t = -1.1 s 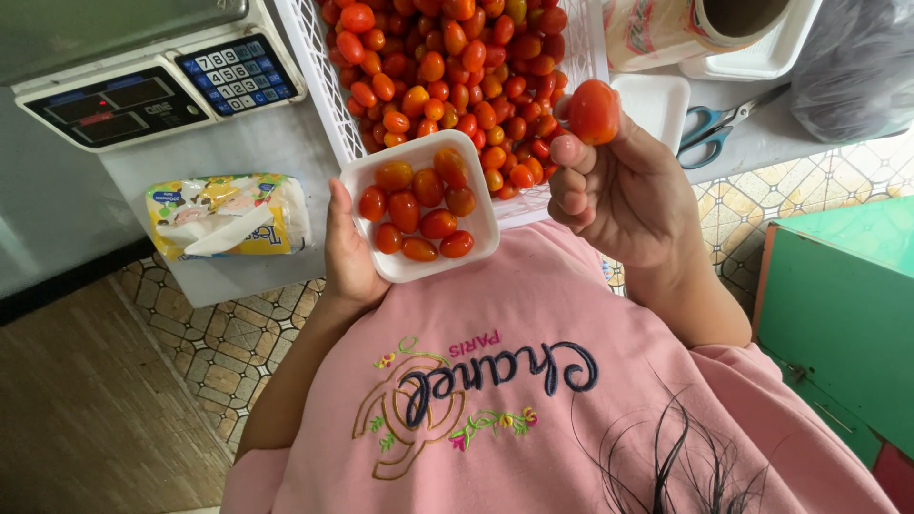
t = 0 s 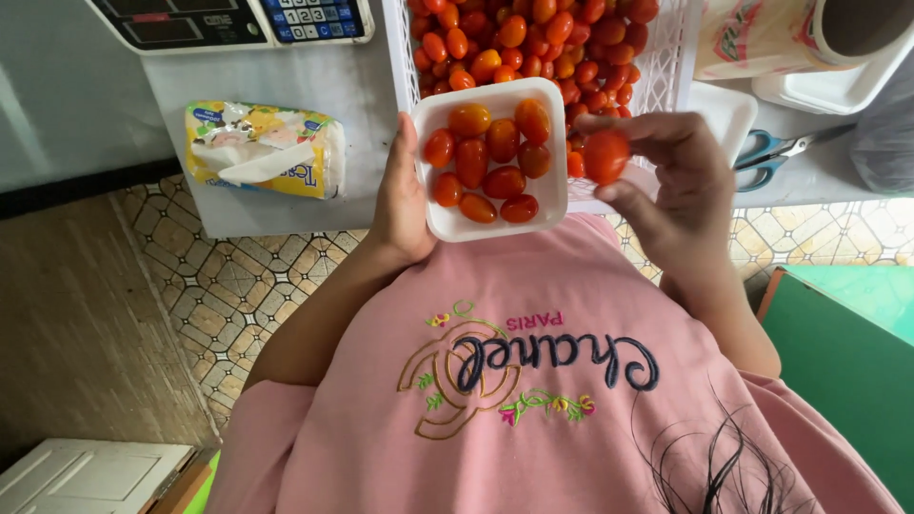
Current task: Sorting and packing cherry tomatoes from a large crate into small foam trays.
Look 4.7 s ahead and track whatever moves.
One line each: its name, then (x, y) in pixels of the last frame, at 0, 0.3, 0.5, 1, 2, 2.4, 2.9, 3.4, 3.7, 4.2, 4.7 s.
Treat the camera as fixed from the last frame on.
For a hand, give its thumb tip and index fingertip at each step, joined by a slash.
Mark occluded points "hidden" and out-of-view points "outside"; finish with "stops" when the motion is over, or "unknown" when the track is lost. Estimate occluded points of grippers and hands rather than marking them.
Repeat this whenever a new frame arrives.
white foam tray of cherry tomatoes: (490, 158) (467, 150) (473, 149) (452, 142) (479, 144) (463, 155) (467, 157) stops
plump red cherry tomato: (606, 154) (532, 186) (532, 186) (496, 162) (525, 165) (507, 175) (512, 176) stops
oval orange-red cherry tomato: hidden hidden hidden hidden (662, 99) (649, 119) (682, 109) (664, 140) (666, 148) (665, 151) (658, 151)
left hand: (403, 117)/(462, 96) (382, 94)/(461, 94) (393, 98)/(480, 98) (375, 104)/(438, 78) (405, 102)/(497, 85) (385, 116)/(471, 100) (390, 117)/(469, 96) (397, 119)/(489, 106) stops
right hand: (602, 194)/(625, 139) (536, 203)/(533, 169) (539, 203)/(528, 163) (596, 109)/(581, 94) (670, 122)/(672, 72) (635, 155)/(657, 85) (721, 114)/(663, 91) (671, 178)/(674, 122) (653, 189)/(682, 126) (658, 171)/(660, 143) (686, 158)/(652, 132)

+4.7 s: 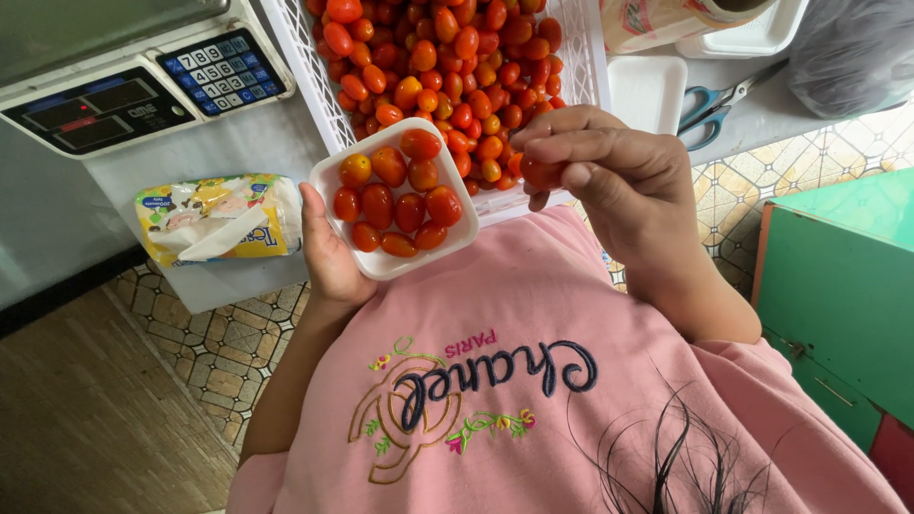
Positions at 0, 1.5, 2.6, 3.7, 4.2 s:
white foam tray of cherry tomatoes: (394, 198) (403, 205) (396, 198) (400, 208) (394, 239)
plump red cherry tomato: (444, 206) hidden (446, 205) (453, 214) (446, 250)
oval orange-red cherry tomato: (543, 168) (395, 208) (401, 191) (412, 199) (403, 232)
pair of red cherry tomatoes: hidden hidden hidden (525, 60) (524, 150)
left hand: (305, 186)/(400, 141) (321, 189)/(407, 150) (306, 186)/(372, 142) (308, 197)/(381, 150) (300, 224)/(374, 180)
right hand: (568, 171)/(534, 150) (402, 222)/(401, 200) (546, 19)/outside (534, 60)/(533, 28) (555, 121)/(510, 121)

